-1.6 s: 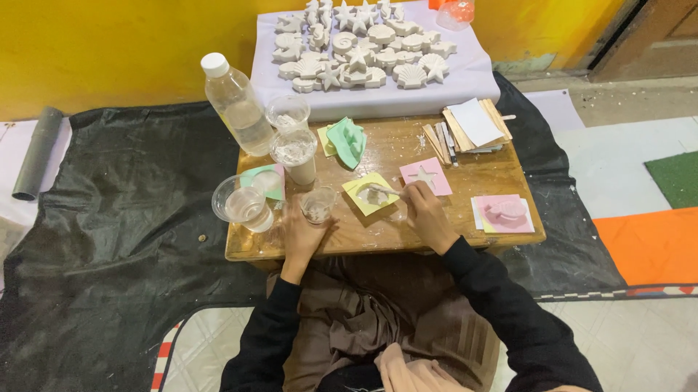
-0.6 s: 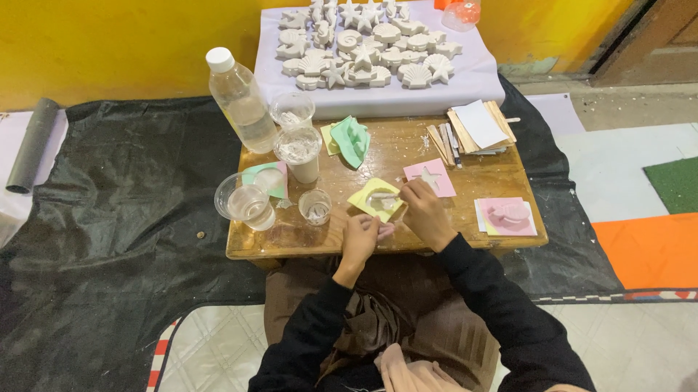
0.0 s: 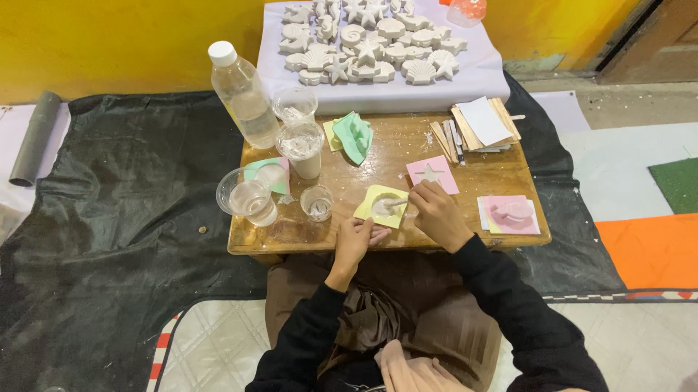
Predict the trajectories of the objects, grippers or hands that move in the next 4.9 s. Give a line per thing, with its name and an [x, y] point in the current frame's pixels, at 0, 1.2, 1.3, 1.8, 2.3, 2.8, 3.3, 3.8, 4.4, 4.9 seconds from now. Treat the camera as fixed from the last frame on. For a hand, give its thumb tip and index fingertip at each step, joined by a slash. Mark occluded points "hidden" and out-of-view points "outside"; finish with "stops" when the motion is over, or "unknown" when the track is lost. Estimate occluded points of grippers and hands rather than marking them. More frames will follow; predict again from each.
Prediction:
plaster-coated stirring stick: [397, 203] [392, 201] [393, 203] [391, 210] [394, 212] [395, 212] [395, 208] [392, 206] [347, 180] [336, 197]
left hand: [372, 219]/[370, 221] [371, 225]/[375, 233] [373, 225]/[377, 236] [372, 226]/[374, 231] [369, 225]/[374, 230] [369, 225]/[374, 231] [369, 226]/[374, 230] [380, 234]/[381, 237] [369, 224]/[367, 222] [377, 218]/[372, 219]
right hand: [425, 204]/[414, 208] [421, 205]/[408, 206] [421, 205]/[407, 206] [415, 214]/[403, 217] [421, 213]/[407, 220] [421, 209]/[401, 211] [423, 204]/[402, 206] [421, 205]/[402, 204] [370, 177]/[366, 181] [431, 185]/[431, 184]

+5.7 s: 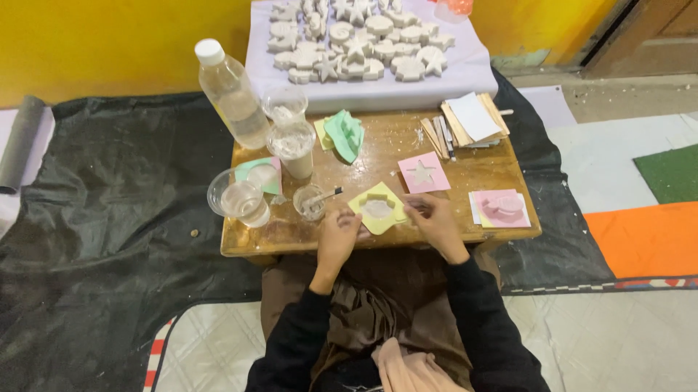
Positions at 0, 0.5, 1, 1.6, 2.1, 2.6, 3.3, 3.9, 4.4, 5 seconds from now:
yellow silicone mold: [377, 208] [383, 211] [385, 211] [377, 210] [369, 188] [367, 181] stops
small clear plastic mixing cup: [310, 203] [310, 203] [310, 203] [310, 203] [310, 203] [310, 203] [328, 222] [334, 230] [345, 227] [342, 225]
plaster-coated stirring stick: [325, 196] [325, 196] [325, 196] [325, 196] [325, 196] [325, 196] [342, 223] [338, 234] [353, 228] [356, 237]
left hand: [372, 216]/[360, 217] [358, 217]/[355, 221] [378, 220]/[372, 220] [355, 222]/[357, 222] [367, 219]/[356, 204] [319, 224]/[279, 208] [341, 217]/[324, 202] [361, 231]/[356, 213] [364, 232]/[358, 209] [364, 226]/[354, 204]
right hand: [403, 212]/[403, 197] [408, 203]/[418, 180] [402, 200]/[408, 173] [403, 210]/[412, 186] [391, 197]/[397, 172] [393, 191]/[402, 180] [345, 222]/[342, 222] [341, 236]/[340, 250] [362, 231]/[355, 241] [366, 236]/[360, 245]

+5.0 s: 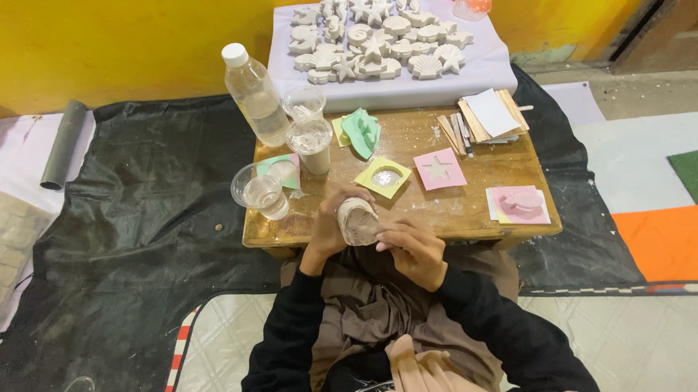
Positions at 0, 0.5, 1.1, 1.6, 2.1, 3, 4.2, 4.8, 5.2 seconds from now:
small clear plastic mixing cup: [358, 221] [363, 222] [362, 221] [350, 204] [349, 210] [360, 214] [370, 190] [366, 174] [369, 168]
plaster-coated stirring stick: [371, 232] [378, 219] [378, 225] [369, 200] [363, 206] [363, 225] [387, 190] [394, 183] [401, 172]
left hand: [379, 221]/[369, 199] [380, 216]/[373, 199] [380, 216]/[365, 196] [348, 225]/[340, 177] [330, 192]/[342, 185] [347, 200]/[355, 198] [363, 167]/[369, 173] [366, 155]/[367, 160] [368, 148]/[366, 154]
right hand: [380, 229]/[374, 238] [391, 221]/[381, 231] [387, 225]/[382, 230] [392, 212]/[380, 203] [373, 216]/[369, 213] [368, 228]/[371, 239] [397, 196]/[401, 197] [407, 189]/[411, 194] [420, 178]/[423, 184]

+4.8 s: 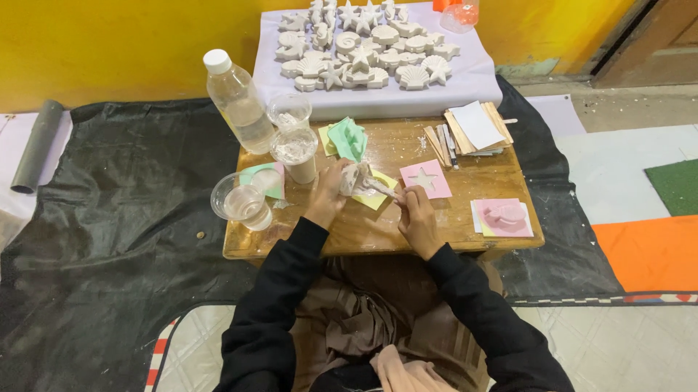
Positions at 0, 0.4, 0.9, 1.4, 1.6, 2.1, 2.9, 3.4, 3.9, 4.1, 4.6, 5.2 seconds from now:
yellow silicone mold: [374, 189] [374, 189] [374, 189] [374, 189] [374, 189] [374, 189] [374, 189] [371, 188] [381, 215] [378, 213] [389, 221] [379, 215]
small clear plastic mixing cup: [356, 180] [359, 173] [364, 177] [323, 202] [313, 207] [319, 202] [316, 208] [308, 200] stops
plaster-coated stirring stick: [384, 189] [391, 178] [386, 181] [380, 188] [384, 187] [393, 176] [323, 203] [324, 194] stops
left hand: [356, 162]/[357, 166] [358, 154]/[356, 159] [370, 155]/[369, 160] [299, 180]/[321, 186] [299, 199]/[318, 194] [332, 213]/[306, 196] [331, 220]/[305, 194] [362, 227]/[346, 209] [368, 223]/[349, 209] [362, 221]/[349, 212] [363, 222]/[356, 215] [366, 214]/[354, 207]
right hand: [397, 196]/[400, 201] [410, 185]/[412, 191] [397, 183]/[397, 188] [394, 196]/[396, 198] [394, 196]/[399, 199] [411, 178]/[413, 184] [337, 201]/[332, 194] [378, 198]/[396, 189] [407, 215]/[415, 199] [401, 219]/[414, 204] [409, 214]/[422, 201] [402, 225]/[412, 206]

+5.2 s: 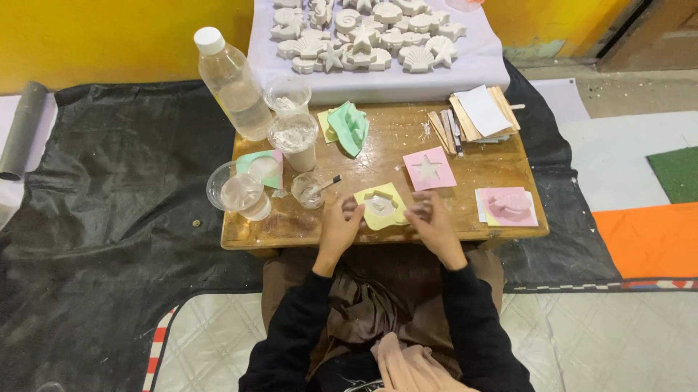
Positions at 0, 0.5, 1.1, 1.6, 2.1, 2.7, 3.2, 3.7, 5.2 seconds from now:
left hand: [367, 205]/[354, 197] [362, 200]/[358, 199] [367, 207]/[358, 208] [370, 208]/[363, 206] [373, 208]/[360, 205] [364, 209]/[358, 204] [376, 213]/[365, 211] [364, 205]/[355, 209] [359, 209]/[350, 205]
right hand: [403, 215]/[414, 196] [394, 212]/[409, 193] [390, 207]/[398, 185] [398, 209]/[406, 190] [404, 200]/[416, 178] [401, 201]/[411, 178] [396, 200]/[406, 177] [408, 198]/[416, 180] [406, 198]/[413, 182]

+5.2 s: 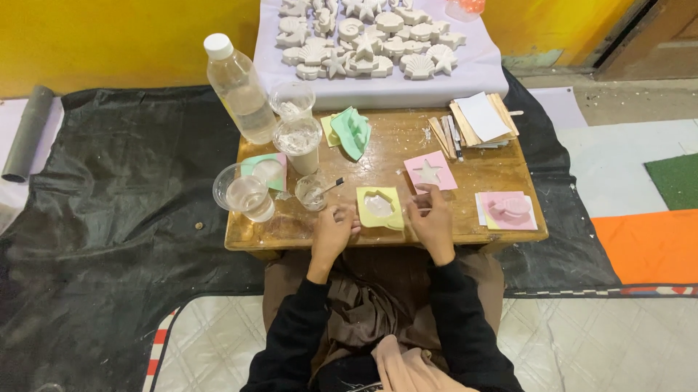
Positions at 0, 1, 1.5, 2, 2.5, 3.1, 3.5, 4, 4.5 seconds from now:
yellow silicone mold: [380, 207] [390, 209] [382, 202] [380, 205] [377, 203] [377, 192] stops
pink starfish mold: [430, 172] [430, 172] [430, 172] [430, 172] [430, 172] [430, 172] [435, 207] [432, 215] [425, 211]
left hand: [362, 213]/[353, 209] [366, 221]/[360, 220] [370, 222]/[368, 225] [365, 212]/[354, 213] [370, 214]/[354, 210] [378, 219]/[369, 213] [408, 228]/[399, 217] [417, 233]/[401, 219] [408, 239]/[395, 224]
right hand: [409, 202]/[416, 186] [418, 204]/[434, 191] [415, 204]/[429, 183] [416, 205]/[425, 188] [410, 208]/[418, 190] [451, 191]/[465, 179] [444, 221]/[454, 208] [450, 210]/[457, 194] [449, 208]/[459, 186]

